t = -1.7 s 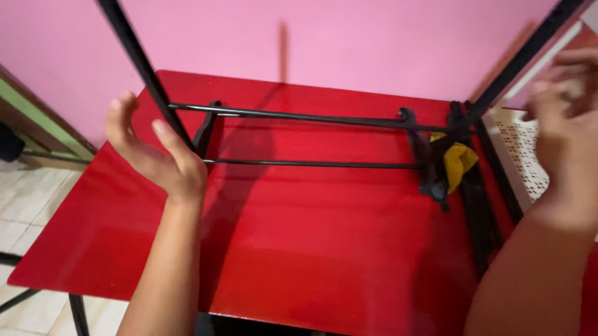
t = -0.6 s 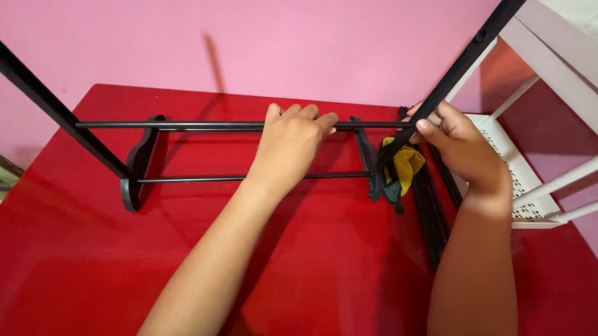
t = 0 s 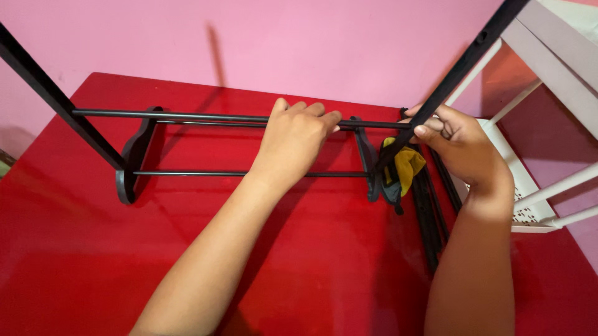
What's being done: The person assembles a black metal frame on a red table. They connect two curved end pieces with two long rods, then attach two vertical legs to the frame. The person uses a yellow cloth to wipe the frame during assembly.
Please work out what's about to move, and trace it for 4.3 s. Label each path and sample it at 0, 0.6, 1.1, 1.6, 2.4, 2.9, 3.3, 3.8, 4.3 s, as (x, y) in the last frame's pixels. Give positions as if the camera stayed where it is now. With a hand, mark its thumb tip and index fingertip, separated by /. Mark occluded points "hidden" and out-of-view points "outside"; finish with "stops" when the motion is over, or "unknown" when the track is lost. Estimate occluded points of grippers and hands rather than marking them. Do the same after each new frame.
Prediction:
yellow and grey cloth: (402, 170) (398, 175) (416, 163) (399, 119) (416, 91) (413, 103) (410, 112) (376, 155) (427, 157)
left hand: (331, 126)/(332, 118) (330, 120)/(335, 102) (322, 122)/(339, 102) (331, 126)/(341, 105) (331, 123)/(337, 116) (332, 124)/(338, 116) (332, 123)/(338, 114) (329, 123)/(338, 113) (345, 132)/(350, 107)
right hand: (414, 127)/(406, 114) (395, 167)/(398, 139) (436, 154)/(428, 136) (414, 111)/(423, 89) (438, 74)/(458, 45) unknown

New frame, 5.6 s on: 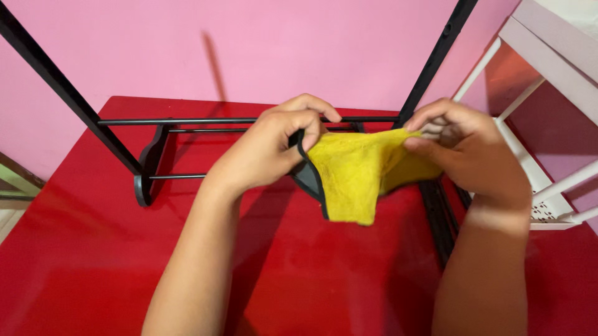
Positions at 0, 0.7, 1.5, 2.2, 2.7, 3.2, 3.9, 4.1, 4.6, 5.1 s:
black metal rack frame: (248, 121) (248, 121) (248, 121) (248, 121) (254, 124) (256, 126) (254, 127) (289, 125) (311, 123) (308, 125)
yellow and grey cloth: (360, 170) (351, 196) (366, 186) (376, 144) (394, 130) (376, 136) (343, 137) (382, 133) (347, 134) (414, 125)
left hand: (306, 146)/(302, 143) (369, 187)/(360, 177) (364, 162)/(373, 142) (369, 146)/(370, 117) (311, 130)/(304, 118) (302, 127)/(295, 133) (302, 130)/(297, 128) (284, 129)/(286, 123) (265, 126)/(266, 126) (262, 125)/(262, 129)
right hand: (408, 145)/(408, 130) (393, 151)/(390, 145) (392, 157)/(376, 166) (384, 149)/(382, 118) (406, 114)/(398, 100) (374, 129)/(376, 116) (347, 132)/(345, 118) (385, 125)/(383, 111) (353, 129)/(351, 114) (413, 124)/(416, 108)

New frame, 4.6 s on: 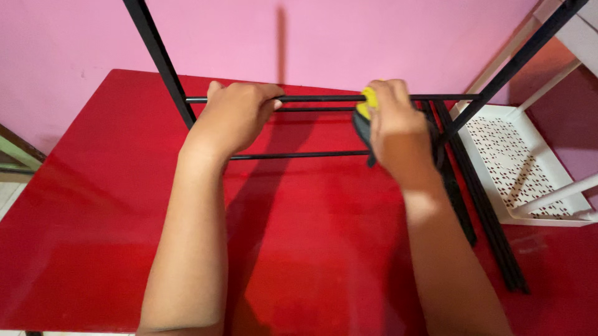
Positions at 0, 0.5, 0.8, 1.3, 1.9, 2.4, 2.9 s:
black metal rack frame: (329, 98) (325, 100) (327, 99) (325, 97) (327, 98) (318, 101) (295, 104)
yellow and grey cloth: (367, 112) (440, 104) (361, 112) (419, 107) (325, 115) (343, 98) (317, 109)
left hand: (276, 100)/(276, 100) (274, 99)/(272, 103) (276, 99)/(274, 102) (273, 97)/(271, 104) (275, 100)/(273, 96) (351, 134)/(373, 79) (311, 119)/(319, 86)
right hand: (375, 107)/(373, 88) (438, 103)/(443, 84) (369, 109)/(370, 87) (417, 104)/(422, 81) (326, 122)/(324, 78) (351, 135)/(365, 54) (384, 111)/(378, 102)

